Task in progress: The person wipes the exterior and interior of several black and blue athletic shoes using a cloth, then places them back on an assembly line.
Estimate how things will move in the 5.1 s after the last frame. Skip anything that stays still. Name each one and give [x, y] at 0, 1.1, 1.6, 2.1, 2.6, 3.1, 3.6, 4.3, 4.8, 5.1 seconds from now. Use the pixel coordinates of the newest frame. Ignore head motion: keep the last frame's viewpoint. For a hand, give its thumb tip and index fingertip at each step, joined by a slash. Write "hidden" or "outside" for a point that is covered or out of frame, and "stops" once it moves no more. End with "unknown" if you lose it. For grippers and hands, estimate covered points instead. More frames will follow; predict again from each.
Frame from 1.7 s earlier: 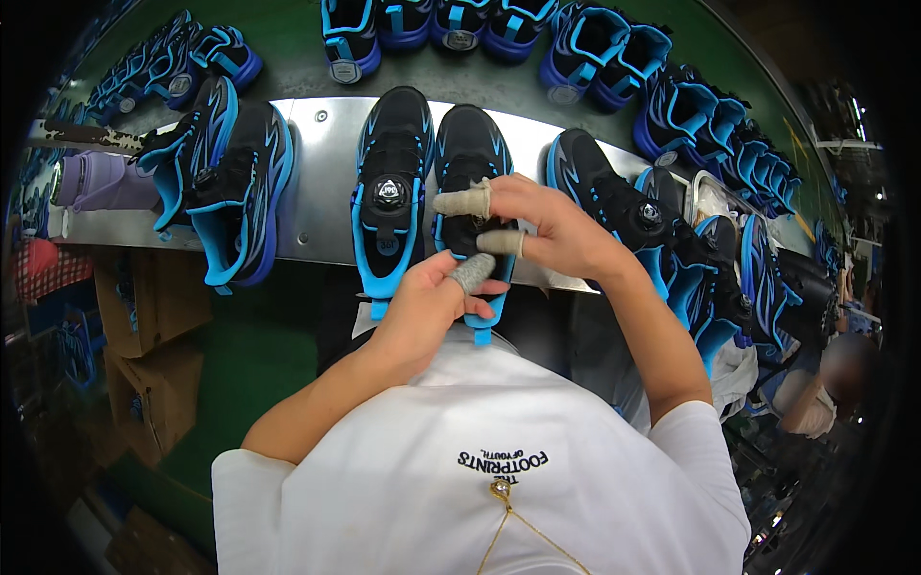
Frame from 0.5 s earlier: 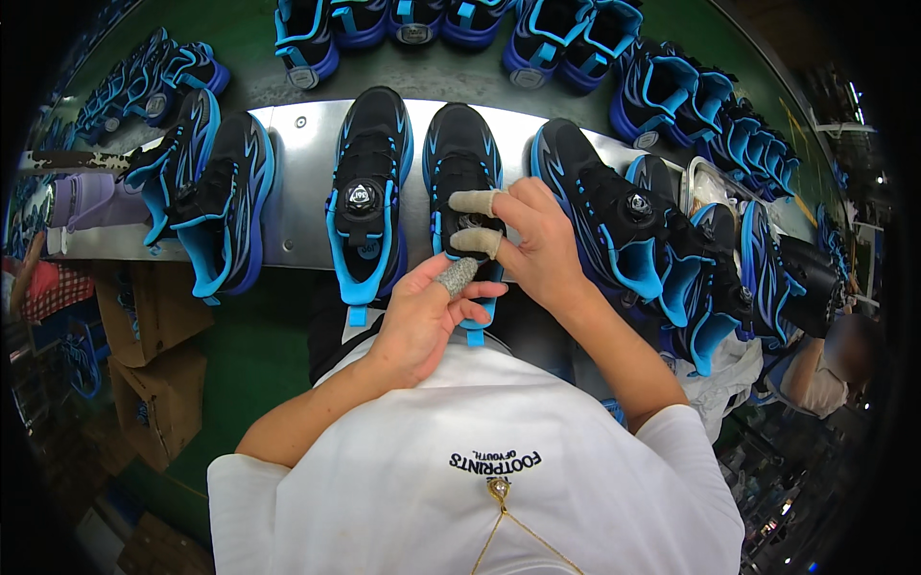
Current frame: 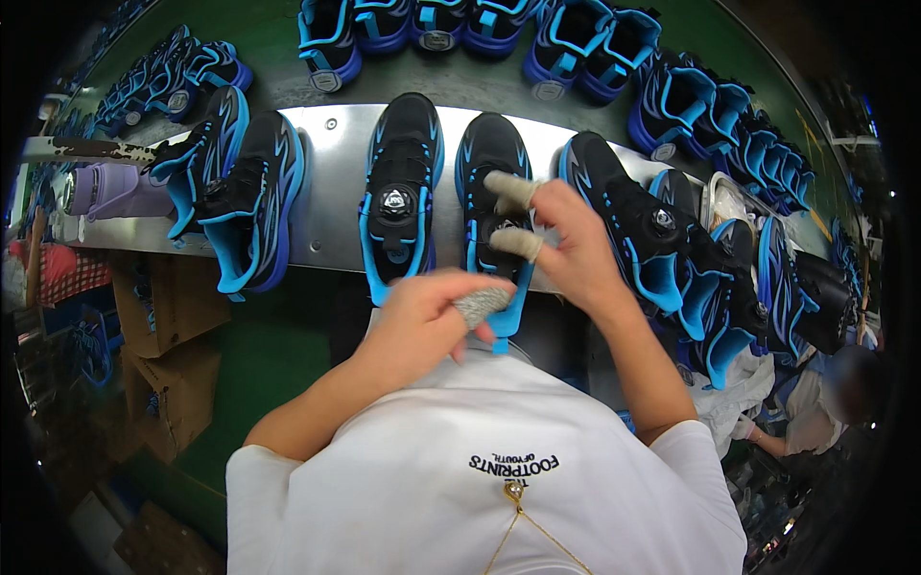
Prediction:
black and blue athletic shoe: [400, 198] [401, 215] [395, 213] [388, 201] [388, 202] [392, 201] [410, 191] [395, 131] outside outside
black and blue athletic shoe: [497, 223] [483, 226] [483, 226] [483, 226] [483, 226] [483, 226] [490, 221] [483, 181] [465, 4] [465, 4]
black and blue athletic shoe: [330, 46] [330, 46] [330, 46] [330, 46] [330, 46] [330, 46] [330, 46] [330, 46] [330, 46] [239, 32]
black and blue athletic shoe: [383, 24] [383, 24] [383, 24] [383, 24] [383, 24] [383, 24] [383, 24] [383, 24] [383, 24] outside
black and blue athletic shoe: [439, 23] [439, 23] [439, 23] [439, 23] [439, 23] [439, 23] [439, 23] [475, 12] [633, 38] [605, 21]
black and blue athletic shoe: [497, 26] [497, 26] [497, 26] [497, 26] [497, 26] [497, 26] [497, 26] [562, 18] [678, 55] [664, 37]
black and blue athletic shoe: [563, 47] [563, 47] [563, 47] [563, 47] [563, 47] [563, 47] [563, 47] [620, 29] [714, 74] [709, 53]
black and blue athletic shoe: [619, 56] [619, 56] [619, 56] [619, 56] [619, 56] [619, 56] [619, 56] [652, 39] hidden hidden
left hand: [486, 293]/[492, 278] [400, 223]/[413, 194] [399, 231]/[383, 210] [356, 246]/[376, 259] [382, 249]/[403, 241] [379, 245]/[402, 239] [484, 303]/[481, 272] [428, 208]/[425, 207] [393, 16]/[386, 5] [291, 39]/[281, 34]
right hand: [500, 240]/[495, 186] [398, 144]/[393, 101] [414, 242]/[392, 158] [420, 222]/[382, 175] [390, 222]/[365, 185] [417, 218]/[383, 182] [379, 41]/[408, 8] [511, 78]/[520, 46] [656, 98]/[667, 70] [645, 72]/[647, 45]

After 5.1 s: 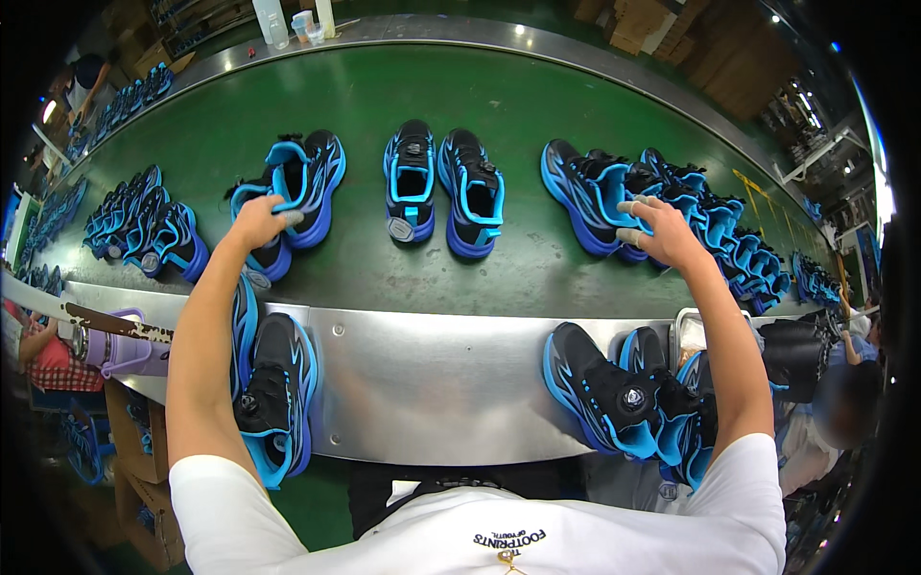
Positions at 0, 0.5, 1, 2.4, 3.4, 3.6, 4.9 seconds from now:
black and blue athletic shoe: [259, 230] [433, 405] [439, 455] [433, 416] [433, 421] [435, 426] [434, 419]
black and blue athletic shoe: [308, 187] [502, 378] [497, 426] [495, 425] [502, 426] stops
black and blue athletic shoe: [587, 197] [591, 291] stops
black and blue athletic shoe: [639, 201] [640, 303] stops
black and blue athletic shoe: [679, 210] [676, 297] stops
left hand: [298, 214]/[286, 202] [477, 439]/[463, 422] [434, 445]/[439, 410] [466, 448]/[459, 406] [434, 431]/[453, 415] [441, 432]/[441, 413] [422, 451]/[445, 422]
right hand: [622, 239]/[623, 208] [480, 388]/[471, 330] [488, 387]/[480, 363] [501, 427]/[480, 398] [506, 440]/[481, 413] [507, 444]/[491, 421] [518, 445]/[504, 414]

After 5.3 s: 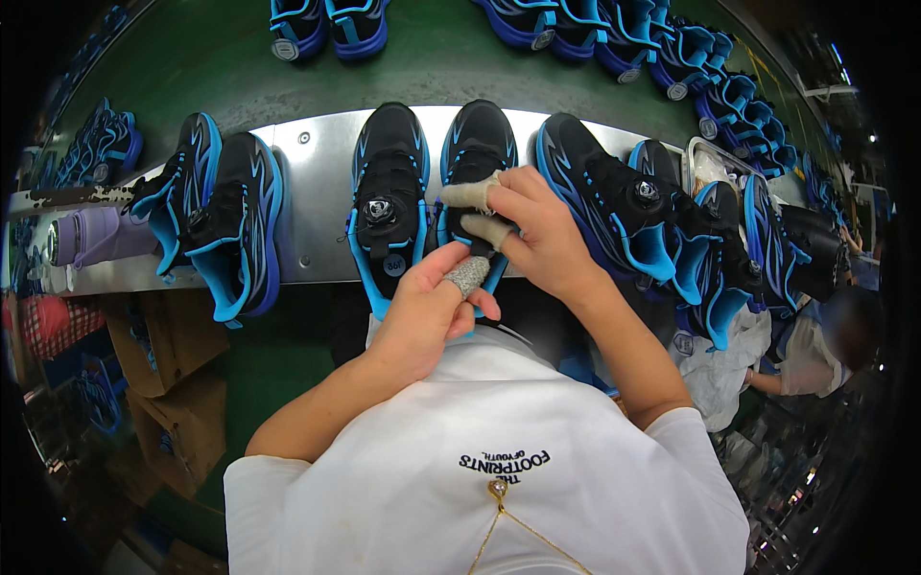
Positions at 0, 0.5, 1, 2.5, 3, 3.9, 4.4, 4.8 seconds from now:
left hand: [470, 273]/[493, 261] [478, 257]/[499, 251] [397, 234]/[406, 201] [467, 259]/[485, 254] [483, 256]/[500, 242] [483, 263]/[503, 252] [484, 258]/[503, 255] [409, 234]/[411, 210]
right hand: [476, 230]/[449, 192] [471, 233]/[453, 191] [480, 231]/[453, 193] [484, 243]/[453, 199] [484, 230]/[457, 191] [487, 233]/[463, 190] [476, 233]/[469, 188] [400, 148]/[405, 103]

